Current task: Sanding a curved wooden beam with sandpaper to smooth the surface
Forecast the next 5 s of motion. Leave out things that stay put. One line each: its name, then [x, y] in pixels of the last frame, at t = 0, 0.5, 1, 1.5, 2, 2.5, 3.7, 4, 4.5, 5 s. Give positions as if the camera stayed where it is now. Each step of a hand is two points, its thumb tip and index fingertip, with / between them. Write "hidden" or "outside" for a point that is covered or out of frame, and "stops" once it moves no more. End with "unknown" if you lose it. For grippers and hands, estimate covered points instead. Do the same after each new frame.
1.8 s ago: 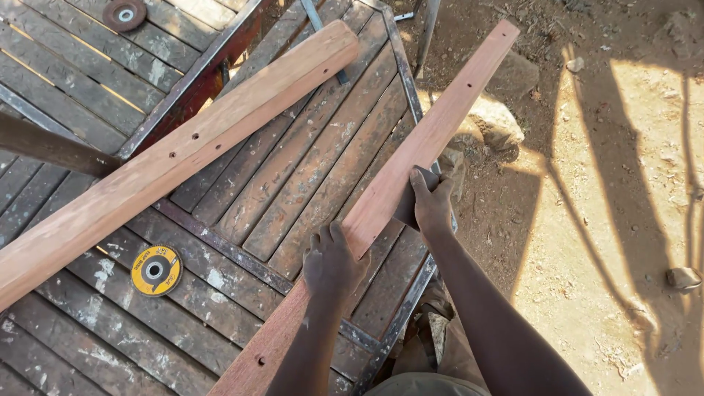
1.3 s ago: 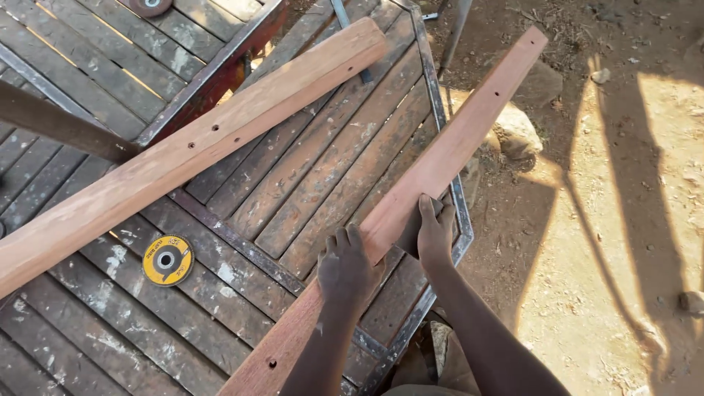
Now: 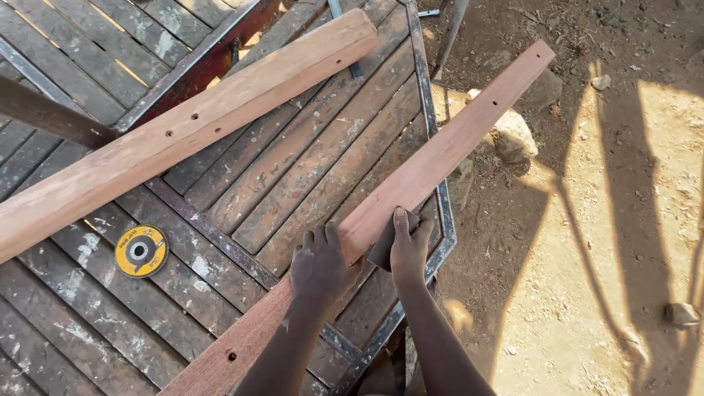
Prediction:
curved reddish wooden beam: [342, 244] [345, 243] [345, 242] [345, 241] [345, 241] [345, 239] [347, 239] [335, 254] [311, 274] [311, 276]
dark folded sandpaper: [388, 242] [397, 232] [407, 233] [404, 242] [398, 239] [407, 229] [424, 223] [401, 240] [362, 274] [387, 266]
left hand: [359, 267]/[331, 230] [360, 268]/[331, 233] [359, 268]/[333, 229] [361, 265]/[333, 229] [361, 265]/[333, 228] [360, 265]/[334, 227] [360, 267]/[336, 227] [340, 287]/[315, 245] [320, 312]/[284, 278] [316, 314]/[283, 281]
right hand: [401, 210]/[411, 216] [412, 200]/[422, 206] [417, 199]/[425, 207] [409, 210]/[420, 216] [407, 205]/[417, 213] [415, 198]/[426, 206] [427, 190]/[441, 200] [415, 209]/[425, 216] [362, 244]/[380, 246] [378, 234]/[399, 236]

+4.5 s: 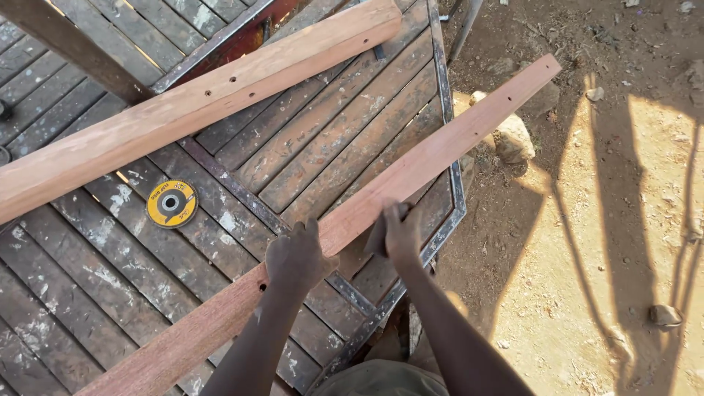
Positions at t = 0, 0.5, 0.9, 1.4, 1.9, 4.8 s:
curved reddish wooden beam: [336, 229] [337, 229] [335, 229] [334, 228] [334, 229] [336, 119]
dark folded sandpaper: [382, 232] [404, 228] [389, 245] [431, 192] [409, 208] [354, 142]
right hand: [384, 203]/[399, 209] [398, 197]/[416, 203] [376, 225]/[394, 219] [419, 204]/[413, 195] [404, 218]/[400, 197] [331, 144]/[343, 146]

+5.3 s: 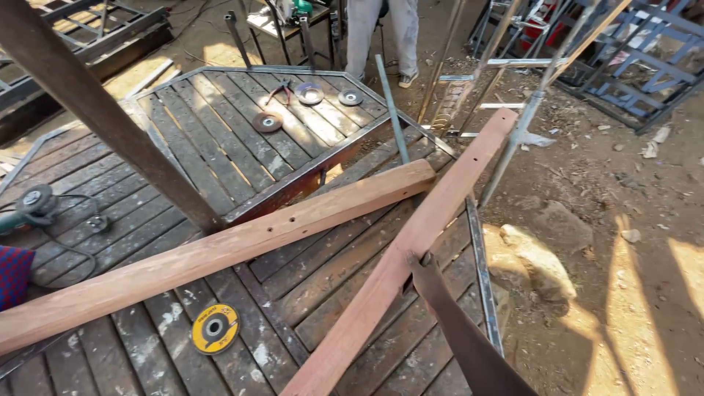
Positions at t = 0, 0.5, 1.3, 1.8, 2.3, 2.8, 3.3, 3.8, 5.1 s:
curved reddish wooden beam: [396, 262] [410, 253] [398, 264] [385, 268] [380, 267] [390, 268] [391, 271] [391, 268] hidden
dark folded sandpaper: [416, 272] [428, 259] [378, 306] [378, 302] [377, 299] [351, 355] [343, 360] [344, 364] [392, 266]
right hand: [403, 255]/[417, 261] [417, 261]/[434, 244] [376, 318]/[364, 299] [369, 317]/[367, 305] [381, 317]/[366, 302] [354, 364]/[338, 345] [344, 363]/[341, 356] [362, 369]/[332, 349] [402, 279]/[385, 261]

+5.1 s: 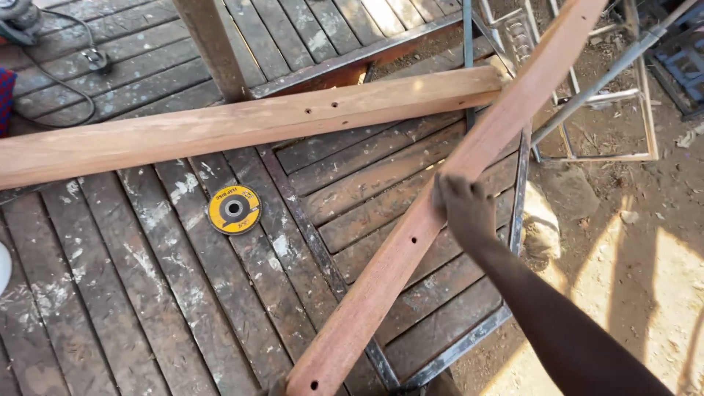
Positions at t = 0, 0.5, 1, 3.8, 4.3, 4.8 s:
curved reddish wooden beam: hidden hidden [450, 172] [423, 211] [458, 184] [446, 186]
dark folded sandpaper: [443, 192] [444, 180] [438, 181] [401, 240] [435, 207] [408, 245]
right hand: [451, 208]/[438, 185] [452, 194]/[441, 179] [442, 193]/[435, 173] [394, 249]/[392, 228] [424, 217]/[428, 193] [416, 264]/[398, 247]

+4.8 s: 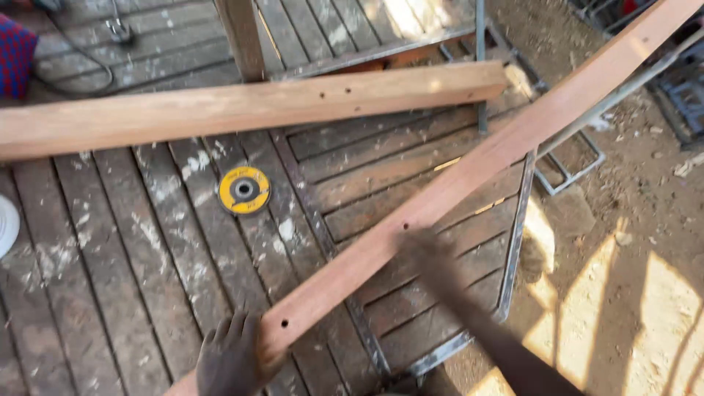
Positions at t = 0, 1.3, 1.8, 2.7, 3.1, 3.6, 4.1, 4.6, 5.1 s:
dark folded sandpaper: [410, 241] [444, 189] [452, 176] [435, 194] [449, 180] [446, 192] [449, 188] [452, 174] [448, 189]
left hand: [280, 351]/[259, 322] [267, 332]/[251, 311] [280, 351]/[256, 314] [373, 287]/[346, 235] [391, 265]/[380, 218] [394, 268]/[378, 220] [386, 256]/[377, 216] [395, 260]/[376, 218] [398, 265]/[375, 219]
right hand: [417, 260]/[401, 242] [447, 198]/[441, 193] [452, 184]/[453, 179] [427, 204]/[431, 199] [443, 189]/[445, 192] [452, 204]/[449, 184] [446, 187]/[445, 194] [450, 184]/[450, 175] [441, 200]/[449, 198]

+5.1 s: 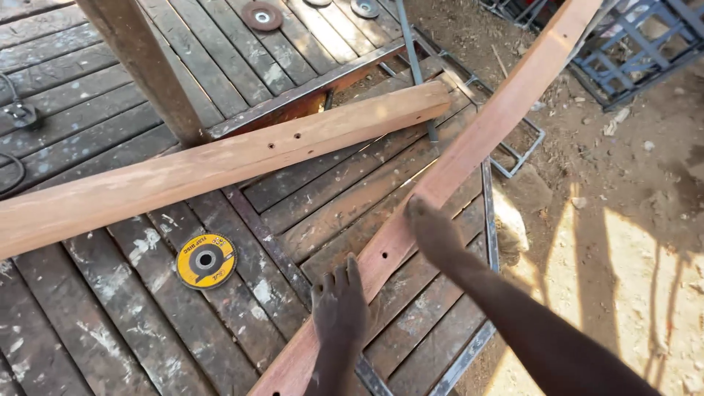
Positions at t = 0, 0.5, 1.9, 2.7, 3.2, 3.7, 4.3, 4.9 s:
curved reddish wooden beam: [419, 206] [420, 206] [423, 204] [424, 201] [422, 203] [423, 209] [414, 237] [414, 243]
dark folded sandpaper: [415, 208] [440, 187] [433, 203] [468, 171] [467, 170] [431, 231] [357, 323] [327, 386]
left hand: [383, 299]/[349, 258] [384, 298]/[348, 257] [380, 297]/[350, 255] [377, 295]/[349, 254] [373, 297]/[349, 258] outside/[266, 381] outside outside
right hand: [410, 221]/[417, 217] [442, 198]/[441, 187] [439, 221]/[436, 190] [466, 179]/[465, 160] [467, 185]/[468, 154] [439, 249]/[431, 229] [369, 343]/[349, 331] outside/[321, 373]

